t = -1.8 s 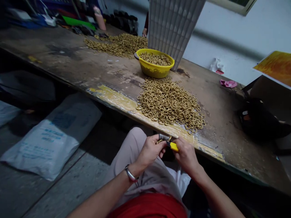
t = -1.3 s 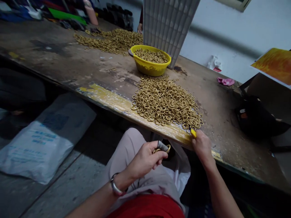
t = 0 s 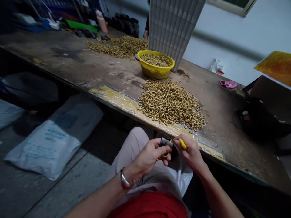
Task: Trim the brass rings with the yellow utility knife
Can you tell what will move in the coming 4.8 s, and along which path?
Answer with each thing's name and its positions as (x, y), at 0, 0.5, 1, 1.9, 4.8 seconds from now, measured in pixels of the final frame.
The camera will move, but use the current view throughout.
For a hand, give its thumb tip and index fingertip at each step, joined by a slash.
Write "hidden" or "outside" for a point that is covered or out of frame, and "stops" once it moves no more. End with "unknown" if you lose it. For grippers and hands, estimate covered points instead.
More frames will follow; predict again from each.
yellow utility knife: (183, 144) (177, 147) (187, 128) (183, 139) (193, 133)
handful of brass rings: (164, 156) (163, 150) (159, 149) (156, 153) hidden
left hand: (174, 148)/(171, 150) (173, 148)/(170, 152) (169, 139)/(168, 141) (169, 142)/(168, 142) (167, 143)/(168, 142)
right hand: (176, 143)/(174, 146) (182, 144)/(177, 143) (191, 131)/(188, 130) (172, 138)/(171, 140) (188, 133)/(187, 131)

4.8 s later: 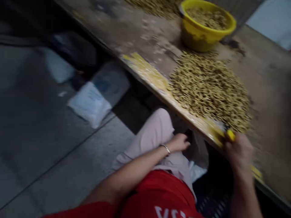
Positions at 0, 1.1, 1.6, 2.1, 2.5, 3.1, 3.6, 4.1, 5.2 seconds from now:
yellow utility knife: (231, 136) (246, 205) (215, 162) (239, 142) (228, 127) (238, 144) (220, 142) (238, 122) (217, 146)
brass ring: hidden (226, 182) (220, 155) (222, 162) (213, 142) hidden hidden hidden hidden
left hand: (195, 137)/(195, 135) (218, 180)/(220, 179) (223, 161)/(215, 159) (223, 167)/(213, 168) (219, 142)/(213, 144) (232, 143)/(222, 143) (225, 149)/(219, 151) (223, 140)/(216, 141) (221, 145)/(215, 147)
right hand: (223, 134)/(222, 130) (244, 192)/(230, 184) (220, 170)/(213, 162) (242, 148)/(236, 143) (230, 132)/(228, 132) (225, 137)/(217, 140) (229, 146)/(222, 142) (237, 122)/(235, 124) (222, 147)/(215, 142)

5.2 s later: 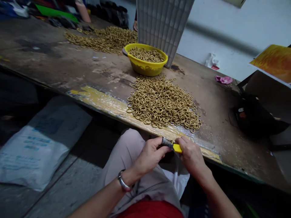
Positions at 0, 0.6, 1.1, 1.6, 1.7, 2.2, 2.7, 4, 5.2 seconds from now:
yellow utility knife: (177, 148) (191, 118) (179, 138) (176, 145) (177, 148) (175, 153) (189, 124) (175, 150) (181, 149)
handful of brass rings: hidden (164, 152) (159, 151) (155, 151) (154, 151) (156, 152) (159, 157) (156, 151) (155, 155)
brass ring: hidden hidden (169, 137) (166, 144) (165, 145) (167, 146) hidden hidden hidden
left hand: (172, 147)/(170, 151) (171, 145)/(169, 148) (171, 142)/(169, 140) (168, 148)/(165, 147) (168, 148)/(164, 149) (168, 153)/(165, 155) (169, 147)/(167, 149) (166, 152)/(164, 156) (169, 150)/(166, 153)
right hand: (181, 147)/(175, 146) (193, 121)/(190, 120) (170, 136)/(172, 140) (167, 143)/(167, 149) (170, 146)/(168, 151) (181, 152)/(174, 151) (191, 127)/(189, 127) (178, 148)/(177, 149) (175, 148)/(172, 151)

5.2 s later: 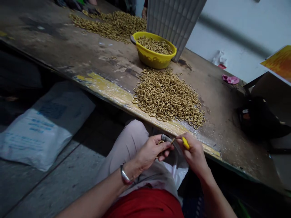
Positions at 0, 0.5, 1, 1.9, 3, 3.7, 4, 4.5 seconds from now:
yellow utility knife: (186, 143) (178, 148) (193, 127) (186, 141) (193, 121) (187, 139) (178, 147) (198, 131)
handful of brass rings: (161, 145) (163, 145) (163, 148) (163, 153) (165, 151) (163, 146) (162, 146) (169, 151)
brass ring: hidden hidden hidden hidden hidden (174, 140) (174, 141) (176, 149)
left hand: (175, 142)/(171, 145) (175, 143)/(170, 147) (176, 147)/(171, 152) (177, 140)/(172, 143) (176, 142)/(170, 145) (177, 142)/(174, 145) (176, 145)/(173, 147) (175, 154)/(171, 154)
right hand: (179, 141)/(177, 144) (182, 151)/(175, 147) (195, 130)/(192, 128) (179, 140)/(179, 144) (198, 125)/(194, 122) (178, 138)/(175, 141) (182, 150)/(173, 143) (199, 133)/(195, 132)

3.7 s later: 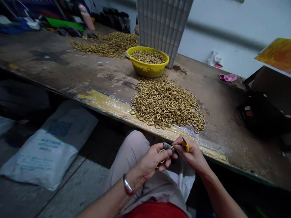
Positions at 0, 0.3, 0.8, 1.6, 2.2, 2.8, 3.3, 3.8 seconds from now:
yellow utility knife: (186, 146) (179, 154) (200, 135) (183, 150) (177, 156) (209, 126) (194, 121) (208, 119)
pile of brass rings: (166, 104) (166, 104) (166, 104) (166, 104) (166, 104) (166, 104) (169, 101) (172, 104)
handful of brass rings: (161, 156) (161, 156) (170, 160) hidden hidden hidden hidden hidden
brass ring: (173, 148) (173, 149) (177, 157) hidden hidden hidden hidden hidden
left hand: (175, 151)/(173, 153) (175, 154)/(173, 155) (176, 162)/(172, 163) (171, 152)/(172, 154) (172, 150)/(171, 154) (143, 115)/(143, 118) (164, 107)/(165, 107) (145, 95)/(145, 95)
right hand: (176, 145)/(174, 150) (184, 158)/(173, 151) (200, 137)/(196, 136) (174, 143)/(176, 146) (179, 158)/(174, 157) (209, 129)/(208, 122) (194, 124)/(193, 119) (208, 122)/(206, 116)

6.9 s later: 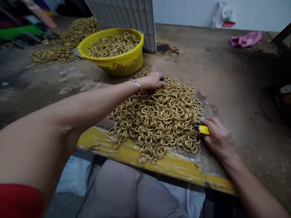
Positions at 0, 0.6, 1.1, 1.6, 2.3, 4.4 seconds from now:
yellow utility knife: (204, 130) (205, 143) (163, 157) (176, 177) (159, 210) hidden
left hand: (163, 84)/(162, 85) (140, 140)/(141, 142) outside/(142, 205) (134, 199)/(139, 187) outside outside
right hand: (206, 131)/(199, 123) (204, 142)/(196, 134) (166, 159)/(160, 158) (156, 171)/(160, 166) outside/(145, 206) unknown

